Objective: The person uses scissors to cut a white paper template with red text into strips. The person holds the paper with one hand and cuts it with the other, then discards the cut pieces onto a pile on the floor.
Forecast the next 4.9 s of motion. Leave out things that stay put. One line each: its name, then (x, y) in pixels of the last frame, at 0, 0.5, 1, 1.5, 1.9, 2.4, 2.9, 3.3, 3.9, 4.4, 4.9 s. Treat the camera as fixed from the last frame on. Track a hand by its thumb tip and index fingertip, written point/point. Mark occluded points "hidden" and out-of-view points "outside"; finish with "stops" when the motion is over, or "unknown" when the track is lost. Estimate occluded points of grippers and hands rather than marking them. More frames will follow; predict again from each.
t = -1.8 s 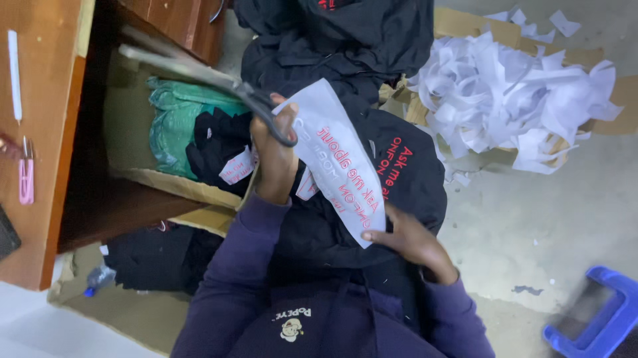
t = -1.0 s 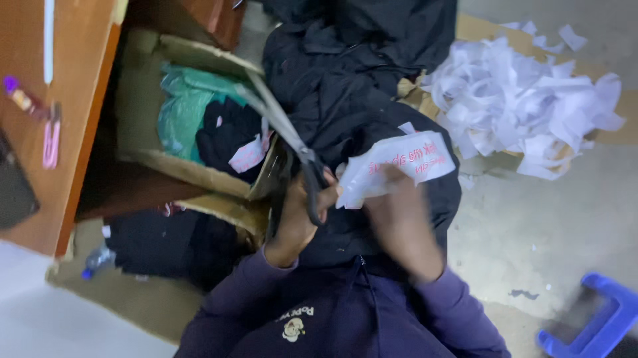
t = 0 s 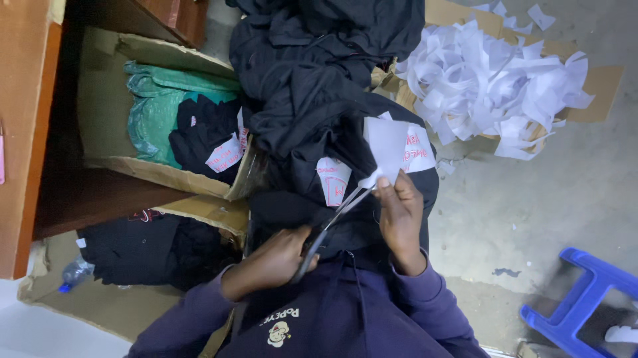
large black-handled scissors: (334, 217) (338, 209) (320, 217) (331, 222) (341, 225) (338, 235) (345, 230) (361, 229) (369, 225) (368, 229) (337, 241)
black embroidered shirt with white paper backing: (329, 144) (324, 146) (332, 149) (336, 152) (339, 151) (338, 156) (345, 154) (342, 154) (351, 155) (353, 155) (363, 159)
white paper strip: hidden hidden (394, 195) (396, 204) (390, 213) (388, 218) (395, 216) (392, 224) (414, 217) (414, 222) (431, 242)
left hand: (318, 260)/(309, 254) (324, 244)/(315, 240) (277, 236)/(277, 225) (295, 250)/(297, 237) (307, 256)/(306, 246) (315, 267)/(306, 268) (322, 258)/(317, 256) (346, 258)/(336, 257) (342, 250)/(333, 240) (333, 251)/(328, 245) (294, 266)/(300, 253)
right hand: (384, 182)/(377, 201) (367, 206)/(364, 219) (383, 203)/(383, 207) (384, 222)/(387, 216) (372, 236)/(376, 235) (356, 246)/(359, 239) (384, 238)/(389, 246) (368, 251)/(371, 254) (400, 238)/(402, 236) (394, 238)/(395, 236) (440, 236)/(433, 239)

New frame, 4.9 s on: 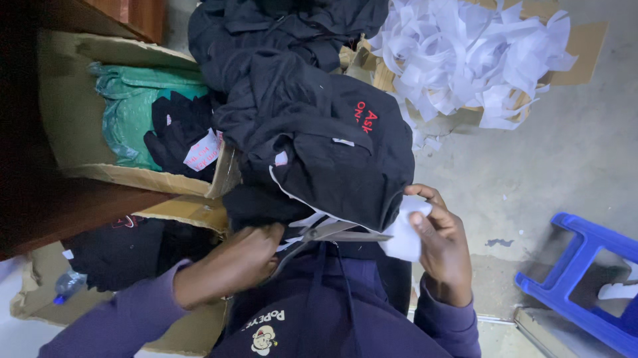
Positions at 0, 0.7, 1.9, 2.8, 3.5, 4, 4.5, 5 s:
large black-handled scissors: (314, 235) (306, 249) (270, 175) (6, 108) (265, 137) (252, 119) (335, 176) (249, 92)
black embroidered shirt with white paper backing: (314, 154) (296, 166) (278, 162) (124, 120) (174, 140) stops
black embroidered shirt with white paper backing: (377, 131) (377, 131) (377, 131) (377, 131) (324, 149) (319, 170) (310, 177) (307, 168)
white paper strip: (404, 229) (365, 229) (286, 232) (452, 91) hidden hidden hidden hidden
left hand: (272, 264)/(277, 251) (267, 292)/(269, 273) (284, 225)/(265, 217) (44, 140)/(31, 139) (289, 191)/(285, 180) (297, 181)/(285, 170) (345, 250)/(342, 226) (275, 140)/(261, 136)
right hand: (412, 221)/(406, 225) (344, 247)/(344, 228) (293, 253)/(286, 247) (470, 98)/(462, 98) (402, 146)/(399, 154) (375, 185)/(362, 179) (313, 195)/(307, 176) (411, 144)/(418, 147)

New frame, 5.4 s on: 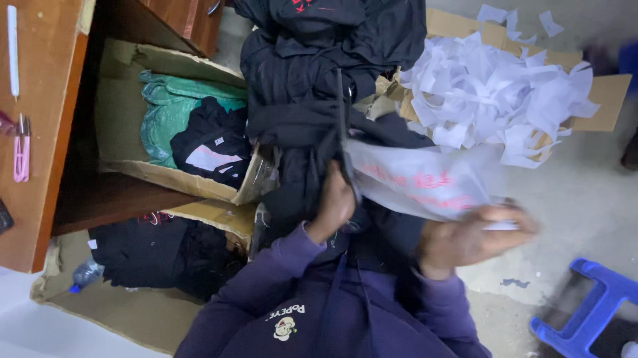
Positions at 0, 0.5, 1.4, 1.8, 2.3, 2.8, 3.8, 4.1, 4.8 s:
large black-handled scissors: (343, 144) (312, 125) (289, 124) (275, 94) (320, 86) (362, 45) (335, 235) (340, 226) (335, 196)
black embroidered shirt with white paper backing: (359, 174) (368, 162) (372, 163) (363, 166) (370, 161) (365, 150) (344, 154) (341, 148) (342, 147)
left hand: (362, 186)/(353, 171) (340, 168)/(327, 156) (323, 171)/(313, 162) (312, 143)/(302, 127) (339, 112)/(328, 102) (348, 81)/(342, 63) (342, 288)/(334, 296) (358, 267)/(346, 287) (354, 239)/(351, 248)
right hand: (490, 210)/(498, 213) (481, 180)/(486, 187) (444, 198)/(439, 190) (423, 206)/(419, 219) (390, 216)/(383, 220) (366, 196)/(369, 198) (383, 144)/(380, 147) (363, 156)/(362, 159) (349, 186)/(351, 189)

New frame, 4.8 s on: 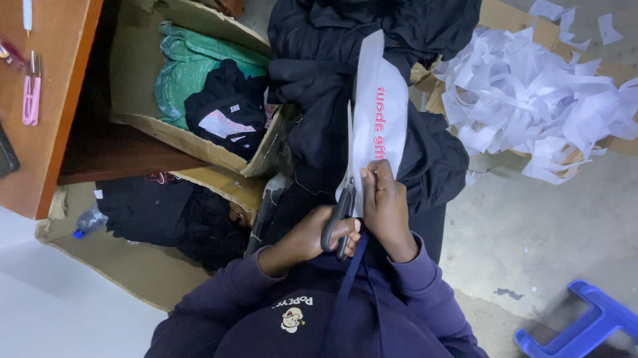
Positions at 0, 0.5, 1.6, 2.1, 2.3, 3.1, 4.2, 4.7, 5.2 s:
large black-handled scissors: (350, 184) (333, 148) (322, 21) (248, 77) (265, 115) (314, 147) (339, 225) (361, 215) (354, 218)
black embroidered shirt with white paper backing: (369, 134) (366, 136) (380, 146) (362, 146) (362, 151) (361, 147) (374, 138) (367, 146) (364, 146)
left hand: (362, 232)/(357, 240) (346, 188)/(352, 203) (347, 81)/(339, 67) (308, 107)/(299, 100) (314, 142)/(307, 136) (340, 185)/(330, 167) (320, 254)/(311, 242) (336, 243)/(332, 232) (329, 247)/(320, 240)
right hand: (367, 177)/(368, 179) (372, 192)/(370, 195) (502, 130)/(502, 129) (403, 202)/(419, 178) (416, 209)/(419, 203) (389, 182)/(400, 172) (442, 192)/(433, 195) (420, 205)/(412, 203) (387, 229)/(386, 218)

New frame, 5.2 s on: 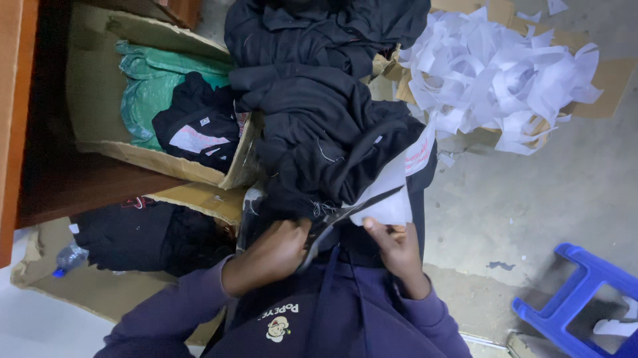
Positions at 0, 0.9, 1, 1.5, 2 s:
large black-handled scissors: (335, 217) (336, 225) (336, 225) (337, 231) (341, 232)
left hand: (314, 250)/(305, 245) (315, 257)/(310, 254) (319, 259)/(312, 257) (313, 260)/(306, 254) (329, 265)/(318, 266)
right hand: (368, 224)/(366, 213) (362, 233)/(365, 233) (359, 235)/(361, 235) (382, 231)/(386, 238) (359, 249)/(367, 256)

